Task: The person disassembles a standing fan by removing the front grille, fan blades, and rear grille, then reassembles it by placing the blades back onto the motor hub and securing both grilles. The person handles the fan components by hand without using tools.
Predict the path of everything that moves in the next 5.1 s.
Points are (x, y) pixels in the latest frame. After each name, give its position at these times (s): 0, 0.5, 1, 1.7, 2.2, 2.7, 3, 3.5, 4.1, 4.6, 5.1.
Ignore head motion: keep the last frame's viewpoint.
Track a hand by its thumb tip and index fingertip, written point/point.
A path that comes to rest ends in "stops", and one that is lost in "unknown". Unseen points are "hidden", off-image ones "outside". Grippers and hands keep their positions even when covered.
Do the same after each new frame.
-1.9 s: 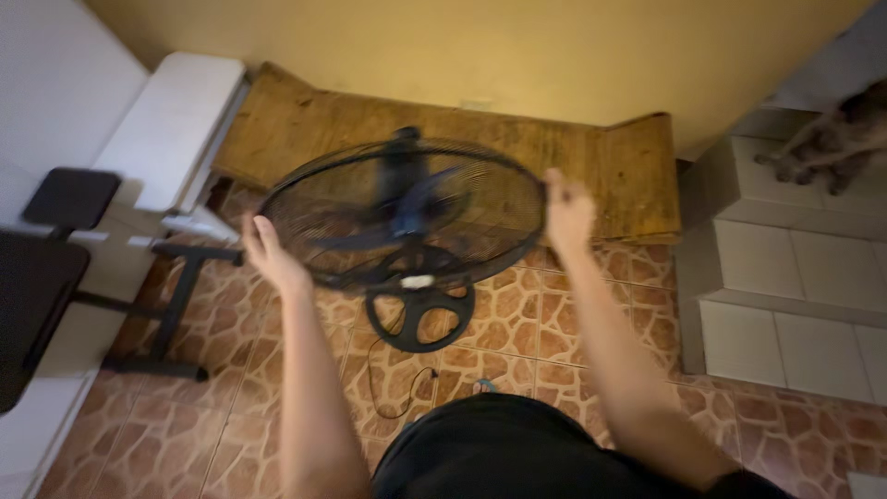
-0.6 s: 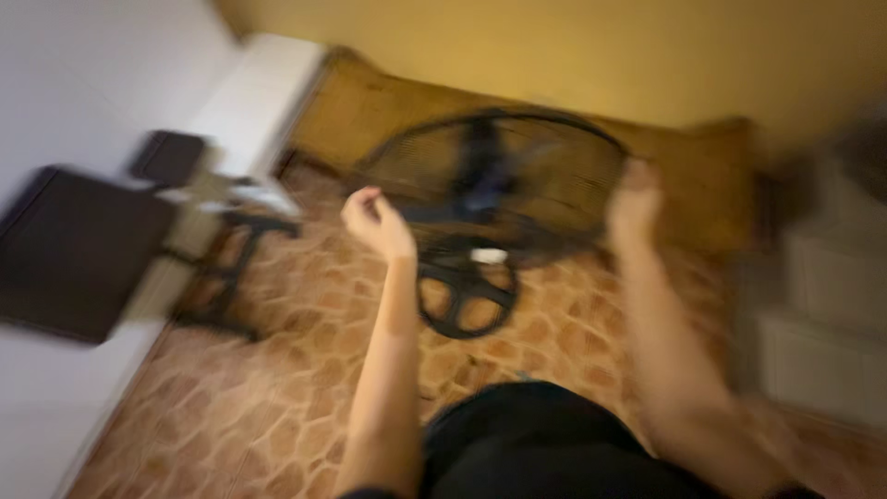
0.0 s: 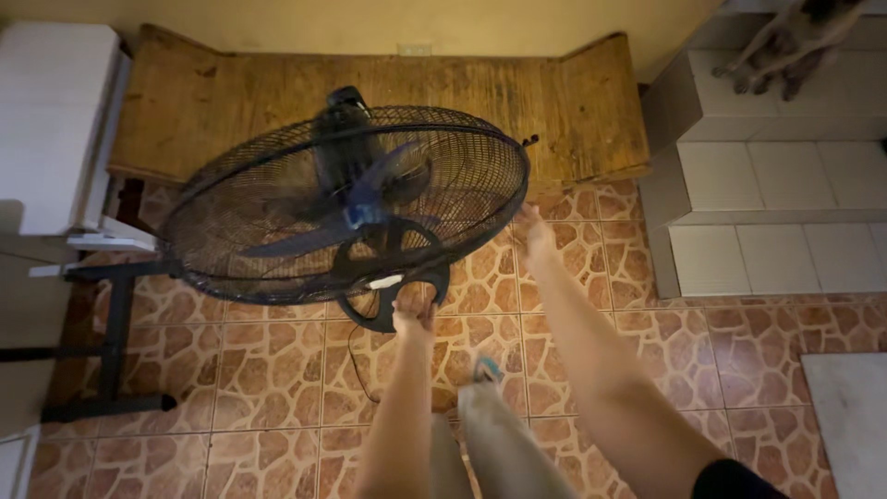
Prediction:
round wire front grille with white badge: (353, 222) (349, 216) (359, 211) (394, 212) (415, 210) (430, 200) (437, 194) (439, 201) (419, 208) (426, 209) (434, 216)
black standing fan with rear grille: (352, 159) (346, 162) (352, 155) (397, 154) (407, 150) (424, 144) (427, 143) (419, 151) (392, 149) stops
left hand: (397, 305)/(403, 296) (400, 270)/(422, 249) (380, 274)/(391, 251) (367, 265)/(390, 248) (342, 283)/(364, 263) (319, 281)/(326, 261) (315, 281)/(325, 259) (264, 302)/(280, 272) (293, 279)/(287, 293) (362, 241)/(259, 219) (368, 233)/(266, 225)
right hand: (534, 208)/(520, 206) (513, 205)/(510, 208) (464, 238)/(452, 238) (440, 233)/(429, 234) (413, 250)/(395, 251) (426, 257)/(406, 250) (434, 248)/(402, 239) (514, 241)/(489, 223) (548, 203)/(534, 200) (562, 136)/(554, 126) (569, 123)/(560, 122)

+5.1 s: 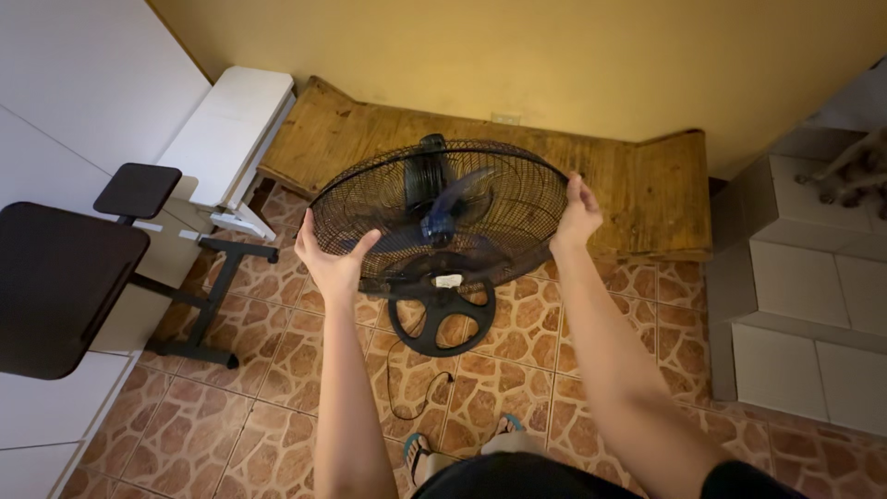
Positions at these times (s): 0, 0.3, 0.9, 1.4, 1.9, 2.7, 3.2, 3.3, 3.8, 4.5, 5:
round wire front grille with white badge: (441, 233) (439, 240) (511, 362) (552, 318) (578, 234) (575, 214) (585, 195) stops
blue three-blade propeller: (438, 225) (438, 225) (438, 225) (438, 225) (438, 225) (438, 225) (438, 225) (438, 225) (445, 232) (450, 240) (446, 242)
small round black blade cap: (439, 238) (439, 238) (439, 238) (439, 238) (439, 238) (439, 238) (439, 238) (439, 238) (439, 238) (463, 248) (455, 258)
black standing fan with rear grille: (430, 183) (422, 213) stops
left hand: (376, 229)/(305, 207) (353, 235)/(299, 221) (416, 363)/(409, 364) (484, 344)/(478, 338) (522, 270)/(508, 254) (527, 264)/(509, 254) (552, 260)/(542, 249) (547, 253)/(543, 242) (452, 266)/(450, 246) (447, 257)/(443, 230) (443, 246)/(437, 241)
right hand: (576, 177)/(571, 176) (588, 191)/(579, 194) (622, 337)/(641, 337) (656, 361)/(650, 364) (634, 281)/(644, 280) (617, 271)/(628, 271) (604, 237)/(612, 230) (584, 227)/(586, 218) (463, 222)/(454, 208) (464, 248)/(470, 246) (470, 249)/(452, 255)

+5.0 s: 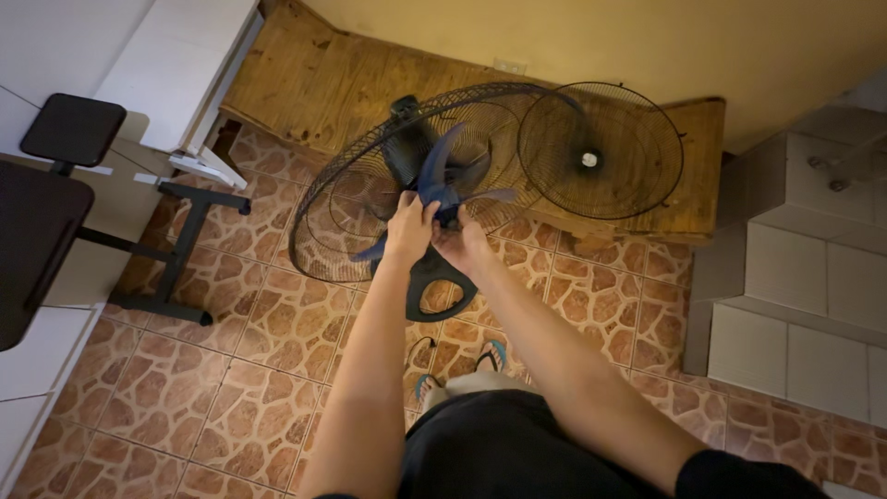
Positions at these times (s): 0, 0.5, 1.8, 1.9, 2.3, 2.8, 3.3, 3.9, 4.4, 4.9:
black standing fan with rear grille: (416, 157) (416, 157) (405, 159) (392, 159) (404, 153) stops
right hand: (463, 207)/(443, 212) (460, 201)/(460, 210) (472, 202)/(470, 214) (471, 202)/(460, 221) (449, 210)/(459, 202) (473, 201)/(471, 203) (442, 210)/(463, 206) (451, 201)/(457, 201) (466, 200)/(448, 228) (438, 210)/(458, 203)

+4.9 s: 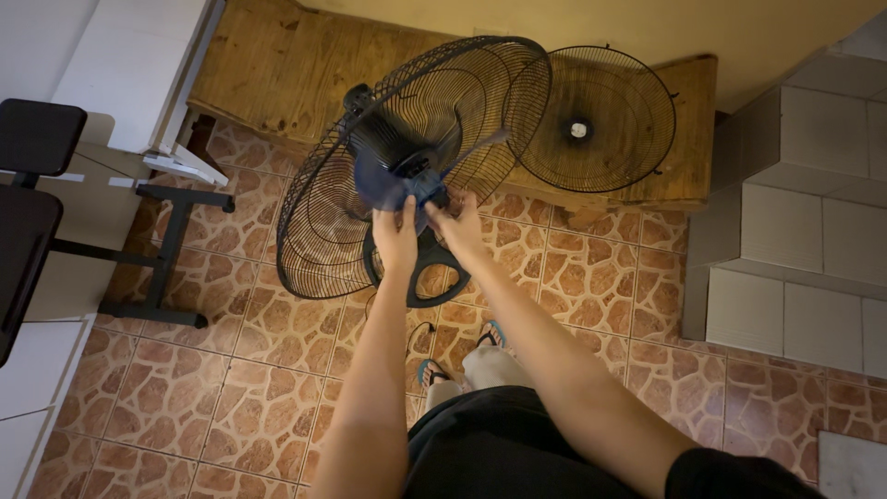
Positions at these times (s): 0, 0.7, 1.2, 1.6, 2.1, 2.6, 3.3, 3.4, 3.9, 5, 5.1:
blue three-blade propeller: (417, 186) (403, 203) stops
small round black blade cap: (438, 200) (438, 209) (442, 224) (377, 334) (191, 322) (209, 152) (292, 130) (297, 134) (271, 122) stops
left hand: (411, 197)/(404, 188) (421, 205)/(419, 210) (432, 228)/(436, 228) (383, 322)/(393, 324) (222, 314)/(235, 301) (234, 170)/(236, 160) (302, 157)/(306, 146) (308, 161)/(310, 149) (306, 191)/(307, 182) (381, 311)/(396, 292) (380, 286)/(384, 264)
right hand: (430, 203)/(450, 195) (448, 194)/(440, 209) (442, 228)/(446, 220) (384, 340)/(380, 314) (228, 319)/(233, 302) (237, 161)/(244, 155) (316, 150)/(322, 151) (319, 153)/(325, 153) (308, 176)/(308, 178) (389, 298)/(393, 285) (395, 284)/(400, 268)

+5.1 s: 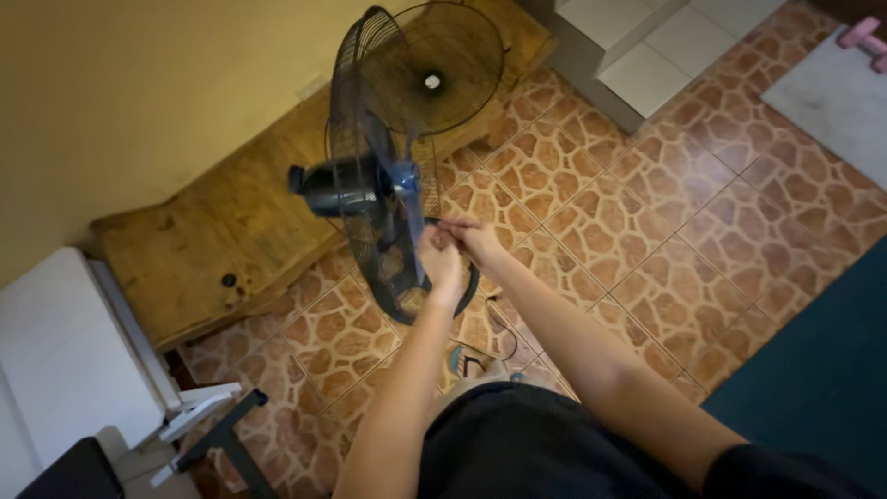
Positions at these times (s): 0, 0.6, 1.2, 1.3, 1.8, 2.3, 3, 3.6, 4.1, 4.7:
blue three-blade propeller: (403, 180) (410, 174) (417, 181) (421, 186) (455, 233) (432, 353) (211, 385) (230, 266) (258, 236) (242, 218)
left hand: (452, 238)/(436, 226) (413, 186)/(393, 185) (412, 203)/(398, 175) (402, 200)/(384, 165) (449, 264)/(444, 247) (440, 374)/(419, 351) (215, 388)/(223, 366) (258, 276)/(248, 274) (274, 246)/(269, 243) (261, 240)/(243, 229)
right hand: (458, 229)/(448, 219) (439, 184)/(428, 167) (425, 180)/(425, 184) (428, 180)/(431, 183) (454, 230)/(458, 216) (444, 359)/(440, 344) (223, 378)/(225, 376) (247, 265)/(251, 266) (277, 238)/(283, 238) (259, 223)/(266, 224)

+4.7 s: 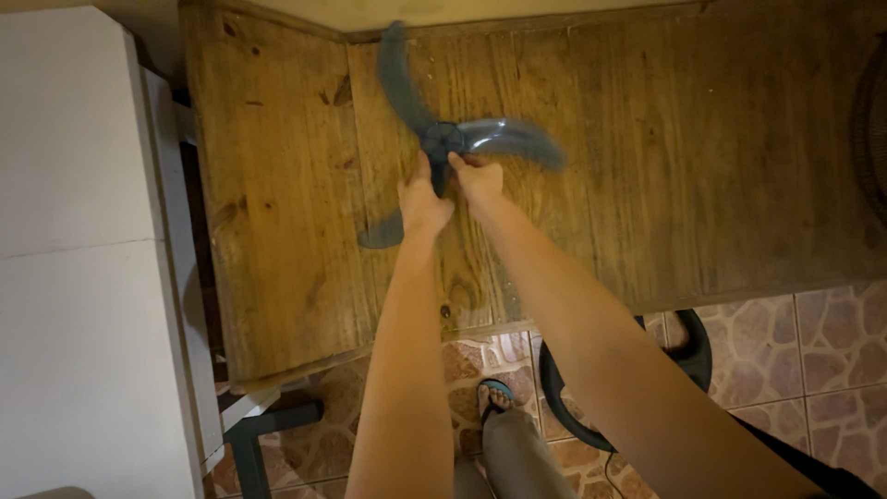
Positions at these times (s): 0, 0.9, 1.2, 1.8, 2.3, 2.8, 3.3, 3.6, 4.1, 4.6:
blue three-blade propeller: (442, 140) (434, 123) stops
black standing fan with rear grille: (679, 381) (679, 381) (679, 381) (679, 381) (679, 381) (779, 296) (812, 301) (784, 287) outside outside
left hand: (447, 199)/(418, 151) (519, 377)/(499, 344) outside unknown
right hand: (451, 154)/(455, 158) (564, 345)/(537, 320) outside outside outside outside outside outside outside outside

